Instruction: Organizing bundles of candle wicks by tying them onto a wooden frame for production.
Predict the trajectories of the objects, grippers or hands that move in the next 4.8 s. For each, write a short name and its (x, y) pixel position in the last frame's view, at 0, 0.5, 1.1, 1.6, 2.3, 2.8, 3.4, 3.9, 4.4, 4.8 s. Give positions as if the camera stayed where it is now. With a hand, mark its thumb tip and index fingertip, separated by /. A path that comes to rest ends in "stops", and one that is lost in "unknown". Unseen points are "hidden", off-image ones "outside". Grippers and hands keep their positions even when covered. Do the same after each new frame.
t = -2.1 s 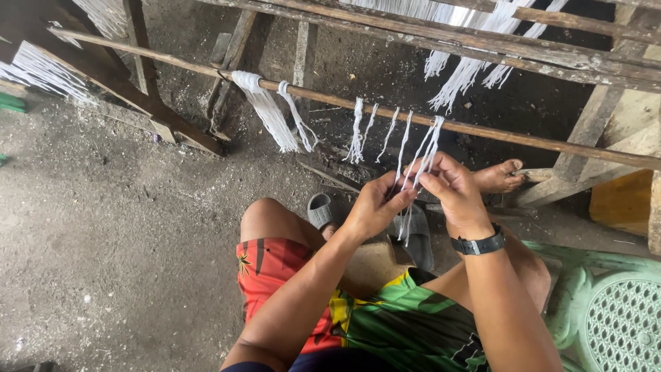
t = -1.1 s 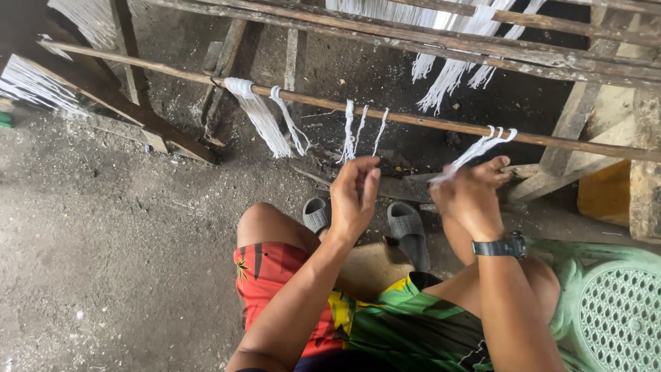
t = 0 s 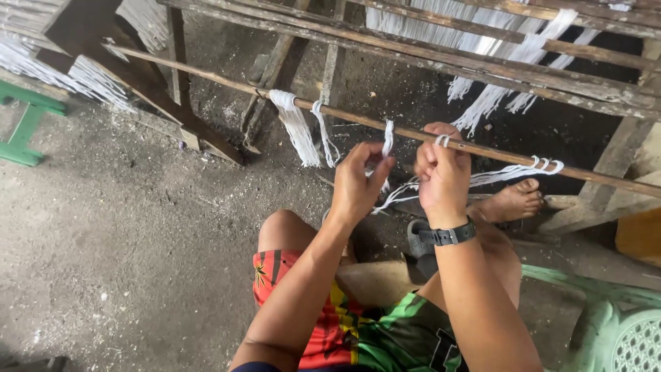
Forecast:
loose bunch of white wicks: (439, 150) (441, 164) (426, 165) (422, 161) (435, 162) (438, 158) (436, 162) (425, 151) (424, 151) (417, 152)
small tangled white wick bundle: (387, 147) (394, 176) (379, 179) (391, 169) (371, 154) (360, 155) (379, 168) (384, 157) (385, 152) (375, 157)
left hand: (391, 161)/(384, 154) (393, 177)/(392, 175) (376, 185)/(382, 187) (381, 186)/(379, 183) (360, 168)/(365, 167) (357, 170)/(361, 170) (369, 191)/(376, 192) (376, 162)/(377, 162) (373, 170)/(362, 179) (377, 194)/(367, 202)
right hand: (435, 132)/(430, 131) (398, 171)/(399, 162) (397, 163)/(400, 161) (383, 177)/(390, 173) (405, 167)/(403, 169) (413, 163)/(409, 164) (407, 174)/(408, 150) (395, 154)/(394, 158) (393, 155)/(388, 160) (381, 153)/(374, 180)

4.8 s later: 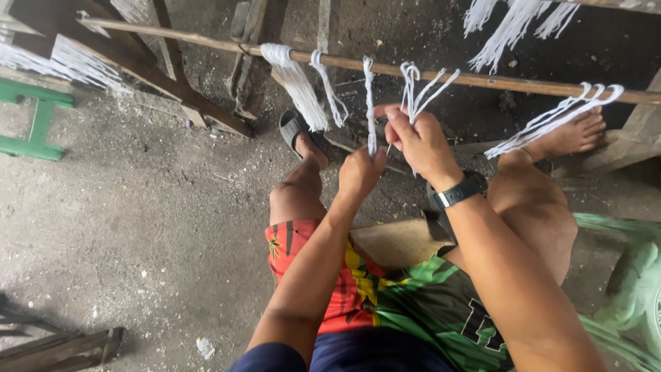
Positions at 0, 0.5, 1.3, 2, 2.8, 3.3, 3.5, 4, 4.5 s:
loose bunch of white wicks: (424, 97) (427, 104) (449, 103) (445, 104) (452, 116) stops
small tangled white wick bundle: (370, 106) (367, 93) stops
twisted white wick strand: hidden (400, 161) (412, 153) (420, 110) (396, 119) (410, 119) (413, 120) stops
left hand: (387, 151)/(377, 162) (388, 177)/(398, 184) (404, 167)/(417, 167) (414, 165)/(412, 136) (376, 164)/(387, 163) (396, 162)/(400, 161) (399, 157)/(404, 158) (401, 153)/(405, 153) (404, 150)/(406, 150)
right hand: (383, 104)/(378, 136) (399, 124)/(381, 122) (424, 112)/(406, 125) (414, 122)/(397, 135) (417, 142)/(415, 138) (409, 154)/(409, 151) (408, 157)/(408, 154) (411, 160)/(411, 151) (414, 160)/(413, 154)

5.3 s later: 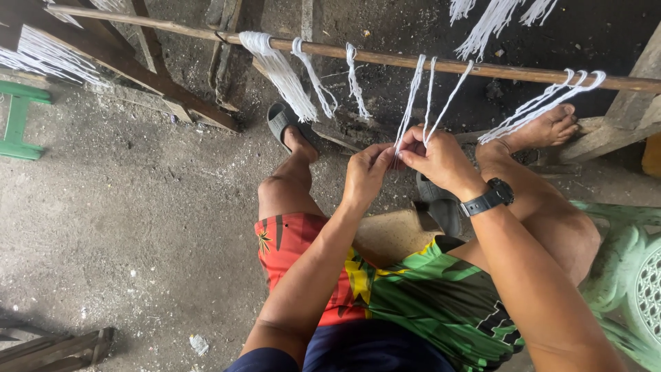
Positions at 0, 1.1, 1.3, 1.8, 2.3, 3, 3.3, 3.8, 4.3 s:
loose bunch of white wicks: (438, 106) (444, 102) (443, 103) (445, 101) (433, 100) (435, 101) (436, 101) (433, 101) (427, 93)
twisted white wick strand: (407, 112) (411, 103) (412, 103) (403, 101) (403, 102) (403, 101) (404, 100) (400, 99) (397, 99)
left hand: (396, 148)/(403, 146) (407, 108)/(409, 104) (410, 111)/(408, 111) (395, 123)/(397, 125) (398, 128)/(402, 129) (387, 131)/(398, 145) (397, 135)/(396, 141) (399, 144)/(389, 144) (375, 143)/(379, 152)
right hand: (402, 157)/(400, 151) (403, 135)/(402, 137) (403, 130)/(400, 134) (418, 129)/(409, 108) (394, 119)/(391, 115) (394, 116)/(395, 120) (394, 119)/(395, 123) (389, 127)/(391, 129) (453, 110)/(465, 98)

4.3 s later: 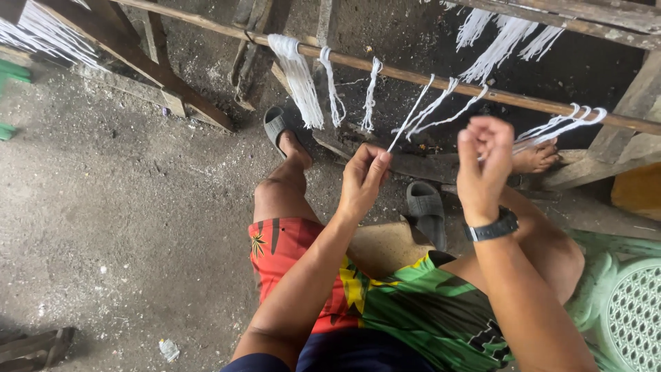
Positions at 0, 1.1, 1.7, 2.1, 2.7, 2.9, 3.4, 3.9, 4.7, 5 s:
loose bunch of white wicks: (446, 107) (446, 107) (446, 107) (446, 107) (452, 124) (457, 124) (456, 130) (455, 119) (447, 137) (448, 119)
twisted white wick strand: (410, 115) (414, 123) (407, 133) (416, 106) (402, 85) (395, 102) (408, 92) (408, 92) (414, 104) (406, 98)
left hand: (386, 154)/(389, 164) (370, 149)/(378, 127) (378, 200)/(384, 189) (375, 153)/(373, 136) (394, 100)/(403, 96) (392, 137)/(391, 132) (421, 140)/(420, 121) (411, 114)/(391, 77) (414, 141)/(415, 120) (398, 119)/(404, 99)
right hand: (466, 131)/(477, 120) (400, 187)/(389, 158) (410, 189)/(397, 176) (482, 124)/(498, 104) (438, 124)/(433, 115) (447, 129)/(441, 118) (494, 123)/(456, 113) (466, 117)/(450, 98) (459, 126)/(449, 107) (448, 115)/(444, 106)

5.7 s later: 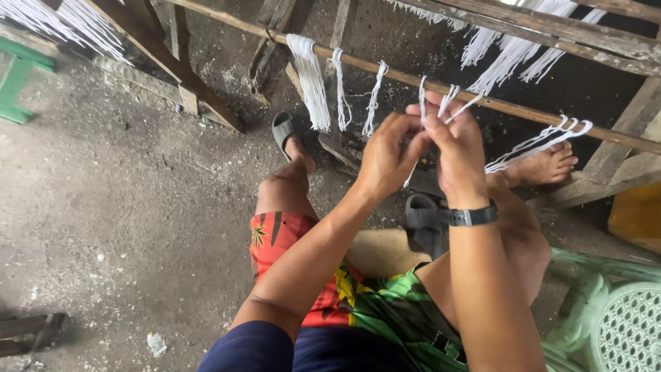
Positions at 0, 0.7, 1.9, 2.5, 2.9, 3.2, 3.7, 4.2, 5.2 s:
loose bunch of white wicks: (450, 111) (436, 108) (440, 117) stops
small tangled white wick bundle: (375, 98) (382, 93) (391, 113) (398, 109) (410, 117) (406, 119) (402, 123) (396, 119) (393, 110)
twisted white wick strand: (422, 103) (417, 95) (427, 108) (432, 110) stops
thin white wick strand: hidden hidden (377, 125) (385, 104) (374, 88) (364, 97) (371, 95) stops
left hand: (427, 135)/(424, 129) (402, 115)/(393, 89) (349, 132)/(355, 132) (357, 144)/(359, 148) (319, 117)/(333, 122) (340, 143)/(350, 148) (350, 168)/(354, 172) (352, 148)/(361, 150) (365, 152)/(373, 156)
right hand: (427, 115)/(429, 95) (406, 106)/(409, 91) (404, 134)/(398, 136) (401, 139)/(402, 140) (411, 131)/(409, 130) (406, 135)/(405, 135) (399, 146)/(399, 141) (395, 149)/(396, 145) (398, 143)/(403, 135)

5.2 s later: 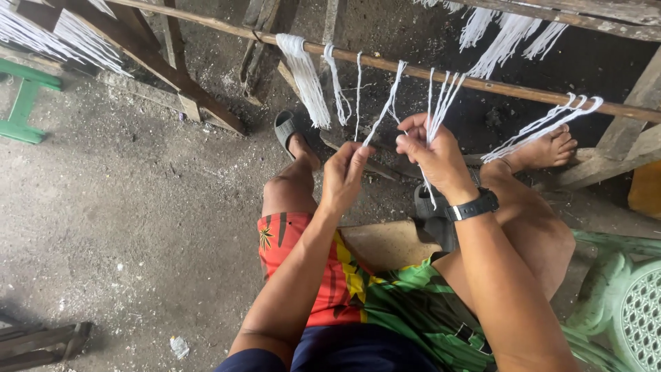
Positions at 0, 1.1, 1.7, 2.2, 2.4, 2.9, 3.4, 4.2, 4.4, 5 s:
loose bunch of white wicks: (442, 107) (441, 106) (464, 103) (445, 107) (448, 105) (442, 109) (440, 110) (433, 110) stops
small tangled white wick bundle: (389, 103) (363, 85) (358, 86) (404, 113) (361, 104) (397, 115) (397, 114) (381, 100) (388, 117) (368, 80)
twisted white wick strand: (430, 101) (428, 100) (455, 95) (440, 101) (441, 100) (434, 104) (432, 105) (426, 104) stops
left hand: (364, 149)/(373, 153) (305, 114)/(326, 123) (312, 114)/(332, 125) (387, 164)/(394, 169) (348, 145)/(365, 149) (381, 169)/(381, 169) (381, 168)/(380, 170) (350, 151)/(350, 154) (381, 176)/(384, 175) (315, 117)/(327, 114)
right hand: (397, 137)/(402, 129) (409, 136)/(408, 135) (454, 111)/(448, 113) (399, 139)/(395, 136) (414, 126)/(401, 128) (386, 157)/(385, 152) (384, 157)/(385, 155) (394, 158)/(396, 156) (375, 160)/(378, 160) (391, 150)/(396, 153)

